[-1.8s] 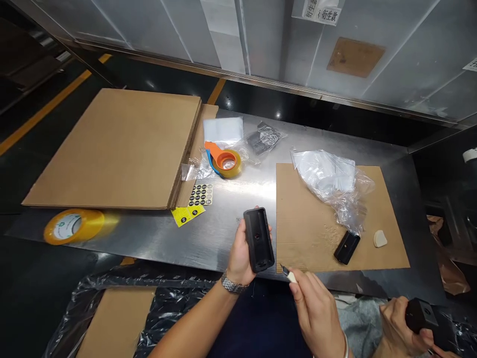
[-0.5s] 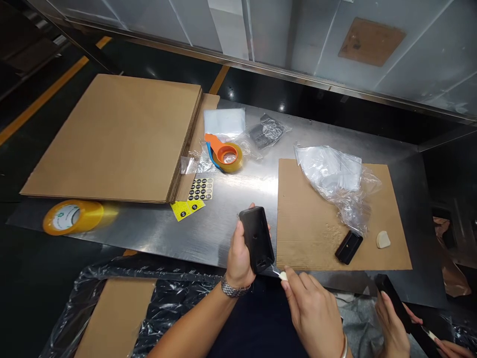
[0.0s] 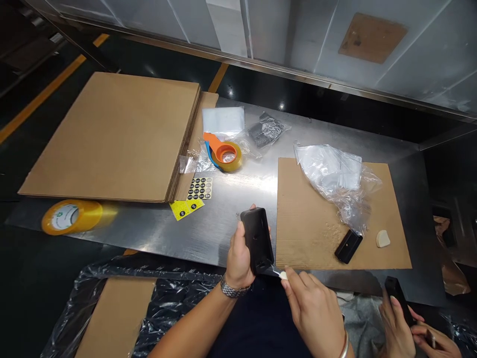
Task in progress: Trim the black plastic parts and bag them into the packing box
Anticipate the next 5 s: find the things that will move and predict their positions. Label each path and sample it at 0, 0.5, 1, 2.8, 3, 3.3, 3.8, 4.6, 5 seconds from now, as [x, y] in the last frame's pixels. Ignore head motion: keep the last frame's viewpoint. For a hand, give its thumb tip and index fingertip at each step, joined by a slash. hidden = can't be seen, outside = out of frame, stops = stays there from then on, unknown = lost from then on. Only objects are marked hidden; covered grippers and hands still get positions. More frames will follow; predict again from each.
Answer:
white-handled trimming knife: [284, 275] [284, 273] [287, 276] [280, 274] [285, 284] [286, 275] [268, 285] stops
left hand: [242, 221]/[252, 208] [249, 218]/[266, 219] [257, 218]/[275, 224] [255, 219]/[266, 211] [246, 216]/[259, 208] [234, 217]/[247, 203] [227, 221]/[241, 203] [230, 223]/[243, 204] [231, 224]/[243, 204]
right hand: [287, 283]/[284, 270] [289, 280]/[287, 265] [292, 277]/[297, 289] [282, 275]/[288, 287] [284, 268]/[279, 288] [286, 282]/[278, 281] [268, 290]/[262, 303] stops

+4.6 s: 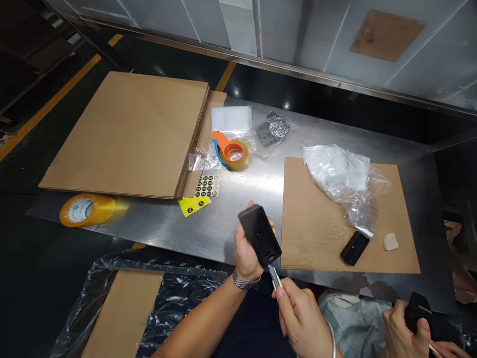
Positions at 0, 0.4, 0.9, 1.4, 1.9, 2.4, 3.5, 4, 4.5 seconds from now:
black plastic shell: [259, 236] [260, 236] [260, 235] [252, 235] [249, 238] [247, 241] [254, 230] [265, 235] [275, 243]
white-handled trimming knife: [277, 281] [277, 282] [275, 281] [280, 283] [274, 282] [273, 283] [290, 266] [294, 253] [303, 260]
left hand: [240, 220]/[252, 202] [241, 221]/[252, 202] [240, 222]/[251, 203] [227, 230]/[235, 205] [221, 240]/[229, 209] [220, 245]/[226, 213] [236, 217]/[248, 205] [254, 217]/[269, 222] [268, 222]/[288, 234]
right hand: [278, 289]/[272, 302] [279, 290]/[272, 302] [275, 286]/[270, 303] [283, 295]/[279, 276] [283, 295]/[281, 273] [282, 296]/[279, 275] [292, 276]/[285, 268] [285, 245]/[283, 247] [291, 254]/[290, 248]

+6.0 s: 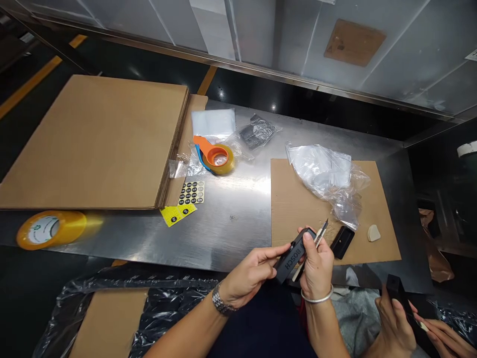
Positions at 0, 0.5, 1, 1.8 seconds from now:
black plastic shell: [294, 256] [293, 257] [291, 258] [259, 223]
white-handled trimming knife: [311, 249] [313, 248] [312, 249] [307, 232]
left hand: [279, 278]/[296, 244] [282, 271]/[294, 248] [282, 258]/[292, 251] [256, 226]/[255, 218]
right hand: [307, 233]/[306, 229] [304, 236]/[307, 229] [303, 237]/[306, 231] [298, 226]/[300, 223]

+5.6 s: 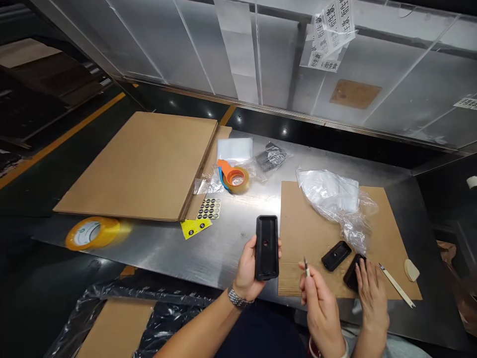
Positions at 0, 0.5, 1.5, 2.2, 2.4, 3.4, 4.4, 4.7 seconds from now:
black plastic shell: [267, 248] [258, 248] [251, 252] [248, 252] [246, 252] [249, 257] [242, 259] [234, 262]
white-handled trimming knife: [308, 274] [270, 312] [260, 312] [257, 314] [261, 313] [266, 311] [270, 313] [258, 314]
left hand: [258, 235]/[277, 237] [245, 236]/[268, 236] [237, 241]/[261, 240] [234, 245]/[258, 242] [230, 245]/[255, 242] [231, 255]/[260, 247] [224, 260]/[249, 246] [215, 270]/[243, 251]
right hand: [304, 280]/[299, 263] [269, 297]/[261, 309] [256, 305]/[249, 318] [253, 304]/[247, 317] [260, 309]/[251, 311] [263, 314]/[256, 319] [267, 328]/[265, 301] [253, 341]/[256, 315]

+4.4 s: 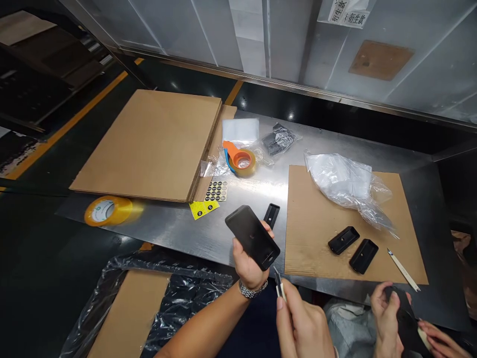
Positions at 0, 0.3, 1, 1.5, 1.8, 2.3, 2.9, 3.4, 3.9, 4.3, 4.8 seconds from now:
black plastic shell: [253, 238] [245, 240] [240, 243] [243, 245] [248, 241] [262, 234] [273, 241] [278, 245] [281, 244] stops
white-handled trimming knife: [281, 290] [269, 290] [265, 289] [267, 285] [268, 282] [285, 276] [279, 283] [295, 292] [293, 291] [292, 298] [293, 294]
left hand: [234, 238]/[259, 226] [225, 247]/[254, 230] [221, 254]/[251, 233] [225, 254]/[254, 235] [232, 246]/[257, 230] [249, 223]/[272, 227] [262, 227]/[281, 234] [266, 229]/[285, 237] [270, 238]/[280, 236] [277, 245]/[289, 241] [271, 241]/[284, 243]
right hand: [279, 304]/[275, 278] [264, 314]/[267, 291] [371, 299]/[348, 271] [281, 303]/[266, 277] [283, 301]/[273, 272] [284, 280]/[275, 267] [272, 281]/[267, 283] [278, 271]/[285, 250] [275, 272]/[283, 268] [272, 278]/[281, 271] [274, 277]/[282, 271]

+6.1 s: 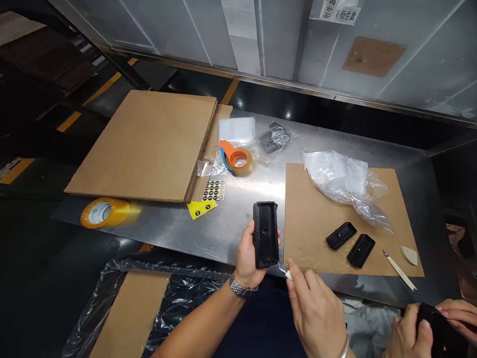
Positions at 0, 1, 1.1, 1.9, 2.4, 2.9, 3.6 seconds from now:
left hand: [256, 221]/[275, 225] [253, 222]/[274, 223] [253, 223]/[274, 224] [253, 224]/[274, 227] [259, 221]/[274, 227] [266, 221]/[281, 229] [266, 222]/[282, 230]
right hand: [291, 284]/[289, 262] [290, 287]/[283, 264] [291, 287]/[283, 264] [289, 287]/[278, 267] [289, 282]/[286, 261] [294, 275]/[300, 288] [295, 276]/[299, 290]

